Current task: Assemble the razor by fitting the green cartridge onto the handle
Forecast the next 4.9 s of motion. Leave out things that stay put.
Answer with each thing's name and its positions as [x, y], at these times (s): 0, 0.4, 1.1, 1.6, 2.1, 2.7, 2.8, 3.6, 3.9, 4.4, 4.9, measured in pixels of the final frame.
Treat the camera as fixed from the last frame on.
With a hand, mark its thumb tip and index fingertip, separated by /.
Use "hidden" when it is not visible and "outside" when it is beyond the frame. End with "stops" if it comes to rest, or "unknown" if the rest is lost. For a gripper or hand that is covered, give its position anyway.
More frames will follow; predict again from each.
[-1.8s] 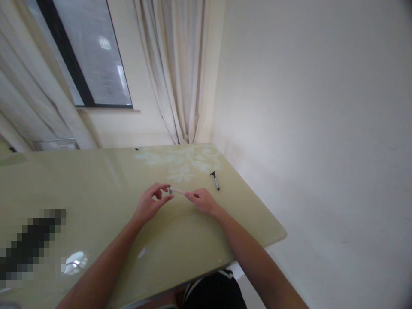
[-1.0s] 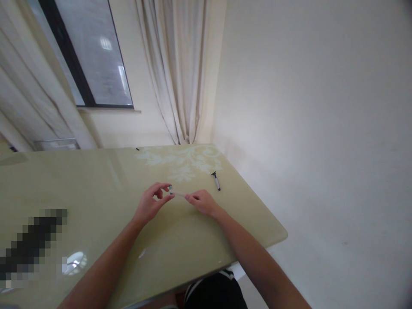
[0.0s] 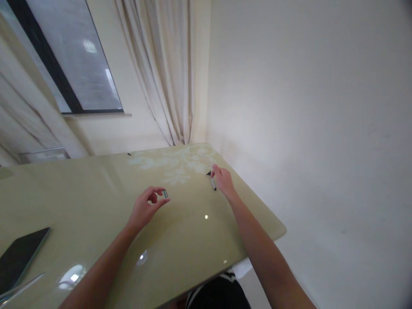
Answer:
white toothbrush: [214, 173] [222, 172] [227, 177] stops
black and silver razor handle: [213, 183] [213, 183] [213, 183] [213, 183] [213, 183] [211, 180] [204, 178] [175, 201] [175, 201] [177, 199] [180, 190]
green razor cartridge: [165, 195] [195, 184] [201, 182] [201, 182] [198, 182] [147, 196] [138, 199] [141, 194] stops
green razor cartridge: [209, 173] [209, 173] [209, 173] [209, 173] [209, 173] [206, 175] [198, 173] [164, 196] [164, 200] [163, 199] [154, 197]
left hand: [169, 197]/[165, 191] [197, 188]/[194, 183] [201, 186]/[199, 183] [201, 186]/[200, 181] [198, 185]/[198, 182] unknown
right hand: [213, 166]/[211, 179] [223, 173]/[221, 178] [229, 179]/[227, 180] [209, 176]/[209, 185] [202, 183]/[204, 190] [211, 181]/[209, 175] [204, 180]/[202, 175] [172, 197]/[170, 209] [171, 199]/[172, 211] [173, 195]/[175, 207] [176, 196]/[171, 194]

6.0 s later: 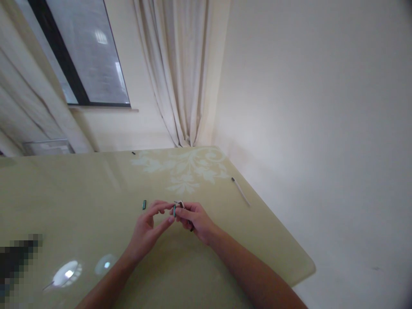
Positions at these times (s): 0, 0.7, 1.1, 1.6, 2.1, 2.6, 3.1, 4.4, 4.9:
white toothbrush: [241, 191] [241, 191] [241, 191] [241, 191] [241, 191] [241, 191] [241, 191] [241, 191] [214, 188]
black and silver razor handle: [185, 215] [183, 215] [181, 215] [181, 214] [183, 214] [184, 213] [178, 200] [164, 203] [164, 203]
green razor cartridge: [174, 210] [167, 209] [167, 210] [168, 210] [170, 213] [171, 211] [166, 198] [161, 191] [161, 191]
left hand: [173, 215]/[173, 207] [167, 214]/[170, 205] [168, 216]/[170, 205] [168, 216]/[170, 205] [171, 219]/[172, 209] [173, 216]/[173, 204] [151, 202]/[148, 195] [148, 201]/[144, 208] [149, 201]/[144, 209]
right hand: [175, 209]/[172, 214] [179, 205]/[172, 220] [175, 211]/[176, 226] [176, 212]/[178, 226] [176, 215]/[181, 227] [177, 213]/[181, 224] [171, 201]/[172, 203] [197, 183]/[197, 185] [216, 191]/[212, 188]

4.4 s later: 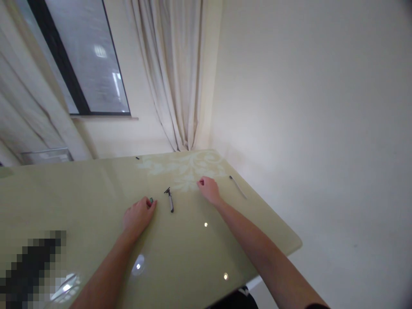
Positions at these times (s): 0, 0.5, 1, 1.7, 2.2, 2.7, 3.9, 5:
white toothbrush: [238, 187] [215, 185] [185, 197] [186, 194] stops
black and silver razor handle: [171, 201] [171, 201] [171, 201] [168, 204] [193, 204] [195, 211] [223, 181] [210, 194]
green razor cartridge: [167, 190] [167, 190] [167, 190] [166, 191] [194, 184] [183, 208] [206, 188] [210, 187]
left hand: [155, 201]/[150, 209] [155, 201]/[150, 209] [164, 208]/[162, 216] [172, 210]/[166, 218] [189, 218]/[184, 224] [184, 216]/[185, 204] [204, 195]/[206, 188] [149, 208]/[144, 199]
right hand: [198, 183]/[198, 185] [216, 190]/[213, 187] [185, 199]/[186, 193] [197, 201]/[199, 204] [195, 190]/[186, 196] [189, 205]/[190, 222] [224, 170]/[219, 180] [202, 186]/[204, 190]

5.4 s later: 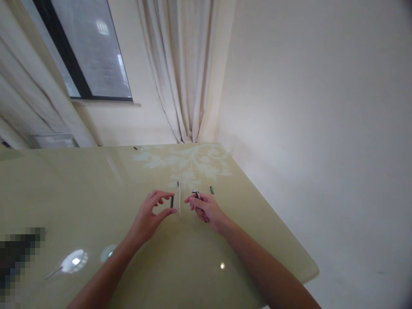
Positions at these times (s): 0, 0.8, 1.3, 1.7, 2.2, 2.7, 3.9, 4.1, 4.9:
black and silver razor handle: [202, 204] [198, 208] [196, 214] [197, 205] [196, 207] stops
green razor cartridge: [172, 203] [183, 209] [185, 211] [179, 203] [178, 205] stops
left hand: [173, 206]/[171, 196] [182, 205]/[182, 219] [185, 211]/[187, 210] [180, 211]/[180, 198] stops
right hand: [190, 198]/[187, 202] [188, 214]/[189, 214] [189, 219]/[184, 209] [190, 206]/[186, 205] [188, 209]/[184, 208] [187, 211]/[183, 210] [183, 212]/[181, 214] [184, 211]/[181, 212] [185, 210]/[183, 216]

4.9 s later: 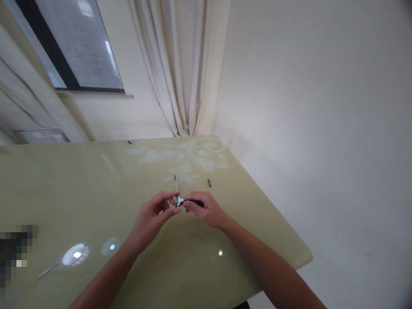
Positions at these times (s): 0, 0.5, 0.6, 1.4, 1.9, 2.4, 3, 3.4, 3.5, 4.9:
white toothbrush: [177, 188] [177, 188] [177, 188] [177, 188] [177, 193] [230, 181] [215, 173] [191, 193] [191, 194] [183, 195]
black and silver razor handle: [191, 202] [192, 202] [191, 200] [220, 182] [218, 180] [221, 184] stops
green razor cartridge: [176, 202] [179, 202] [177, 200] [214, 172] stops
green razor cartridge: [209, 183] [209, 183] [209, 183] [209, 183] [209, 183] [209, 183] [191, 203] [181, 206] [182, 206] [173, 198]
left hand: [179, 207]/[179, 195] [181, 207]/[180, 194] [180, 206]/[180, 194] [179, 206]/[171, 215] [172, 197]/[167, 208] [213, 188]/[207, 185] [194, 204]/[189, 199] [186, 208]/[178, 199] [186, 209]/[178, 201] [176, 201]/[175, 191]
right hand: [183, 204]/[181, 210] [183, 203]/[182, 207] [183, 203]/[183, 207] [216, 175]/[217, 177] [216, 173]/[219, 177] [226, 162]/[219, 173] [201, 176]/[199, 184] [180, 199]/[185, 207] [179, 200]/[183, 208] [187, 198]/[184, 207]

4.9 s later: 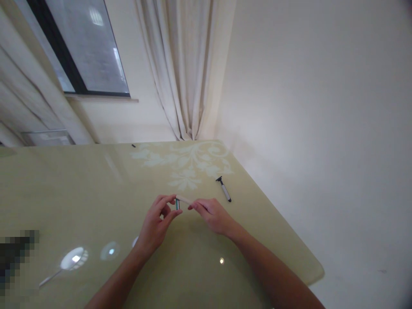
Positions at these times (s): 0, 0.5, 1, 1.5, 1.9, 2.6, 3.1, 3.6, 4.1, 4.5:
white toothbrush: [189, 203] [189, 204] [191, 202] [186, 206] [189, 200] [190, 202] [193, 199] [190, 207] [194, 199] [195, 198]
right hand: [191, 205]/[187, 213] [190, 206]/[187, 213] [193, 202]/[190, 208] [190, 204]/[187, 208] [192, 201]/[193, 206] [192, 202]/[194, 208] [193, 203]/[195, 210] [191, 205]/[194, 213] [194, 201]/[196, 210] [194, 200]/[198, 210]

